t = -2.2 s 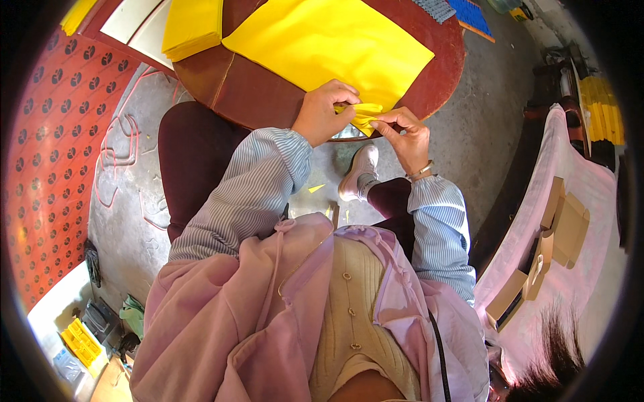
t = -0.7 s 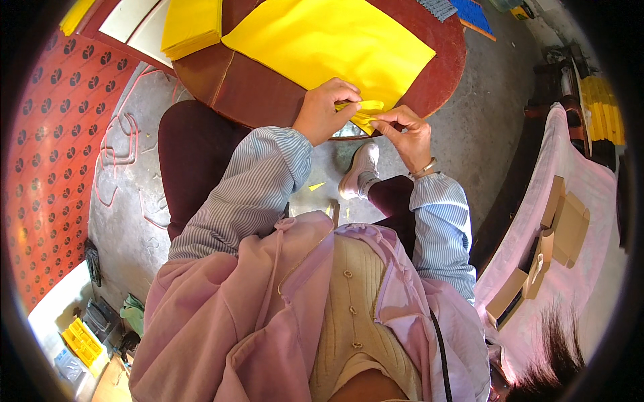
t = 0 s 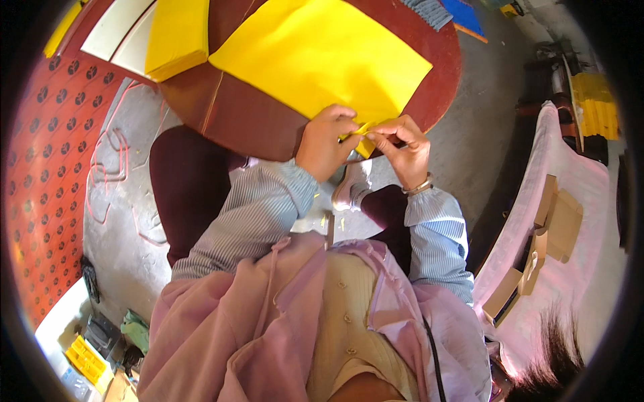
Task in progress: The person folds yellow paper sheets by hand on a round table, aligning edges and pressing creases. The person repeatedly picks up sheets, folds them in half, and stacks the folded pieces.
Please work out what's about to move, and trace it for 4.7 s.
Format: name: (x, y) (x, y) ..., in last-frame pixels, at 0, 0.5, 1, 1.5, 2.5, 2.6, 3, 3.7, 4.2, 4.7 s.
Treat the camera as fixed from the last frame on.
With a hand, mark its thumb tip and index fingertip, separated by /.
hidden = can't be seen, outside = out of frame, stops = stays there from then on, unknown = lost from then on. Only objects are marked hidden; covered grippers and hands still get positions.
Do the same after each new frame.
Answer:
left hand: (359, 138)/(355, 129) (359, 148)/(363, 139) (359, 142)/(363, 136) (356, 137)/(354, 129) (351, 142)/(354, 130) (353, 141)/(354, 130) (352, 130)/(349, 124) stops
right hand: (372, 135)/(374, 130) (432, 21)/(437, 14) (446, 28)/(451, 27) (373, 160)/(369, 147) (368, 150)/(372, 143) (367, 149)/(373, 143) stops

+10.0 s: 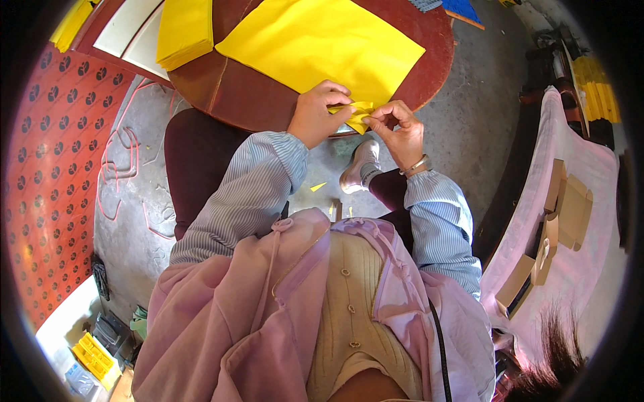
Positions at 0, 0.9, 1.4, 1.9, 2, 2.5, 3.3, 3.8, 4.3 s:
bunch of yellow paper sheets: (322, 49) (322, 50) (321, 50) (321, 50) (321, 50) (321, 51) (323, 50) (332, 45) (338, 47)
left hand: (351, 111)/(348, 102) (351, 108)/(348, 101) (346, 112)/(347, 104) (351, 109)/(348, 101) (351, 109)/(348, 101) (351, 109)/(347, 101) (346, 118)/(347, 104) (343, 118)/(339, 106) (333, 121)/(336, 110)
right hand: (367, 121)/(371, 112) (367, 124)/(371, 114) (367, 120)/(371, 115) (366, 125)/(370, 115) (367, 125)/(370, 115) (366, 128)/(368, 113) (367, 120)/(368, 116) (356, 116)/(364, 108) (352, 115)/(356, 99)

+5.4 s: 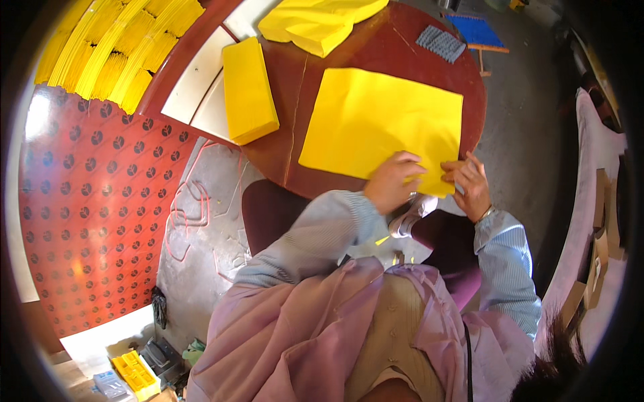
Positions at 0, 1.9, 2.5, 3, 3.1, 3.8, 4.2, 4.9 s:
bunch of yellow paper sheets: (382, 126) (382, 154) (381, 153) (387, 154) (387, 156) (387, 146) (384, 143) (382, 134)
left hand: (416, 182)/(420, 170) (325, 121)/(316, 99) (321, 127)/(303, 104) (325, 123)/(338, 111) (337, 131)/(342, 113) (381, 134)/(359, 101) (363, 131)/(340, 100) (354, 127)/(331, 95)
right hand: (452, 185)/(449, 178) (456, 157)/(462, 153) (457, 154)/(465, 142) (454, 153)/(461, 136) (454, 152)/(461, 135) (392, 141)/(396, 117) (426, 144)/(441, 125) (410, 139)/(432, 118)

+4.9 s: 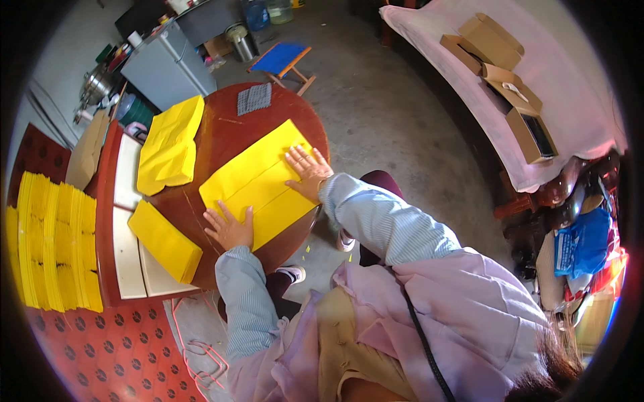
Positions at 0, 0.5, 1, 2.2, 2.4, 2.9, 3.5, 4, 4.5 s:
left hand: (248, 209)/(217, 202) (240, 208)/(213, 203) (243, 207)/(245, 206) (245, 202)/(250, 194) (236, 183)/(240, 180) (258, 188)/(250, 170) (277, 195)/(266, 173) (281, 197)/(270, 173) (275, 210)/(267, 187)
right hand: (285, 183)/(288, 154) (279, 183)/(282, 155) (282, 182)/(283, 156) (271, 170)/(263, 144) (279, 165)/(278, 156) (300, 173)/(304, 150) (316, 179)/(301, 151) (323, 176)/(293, 175) (320, 179)/(297, 172)

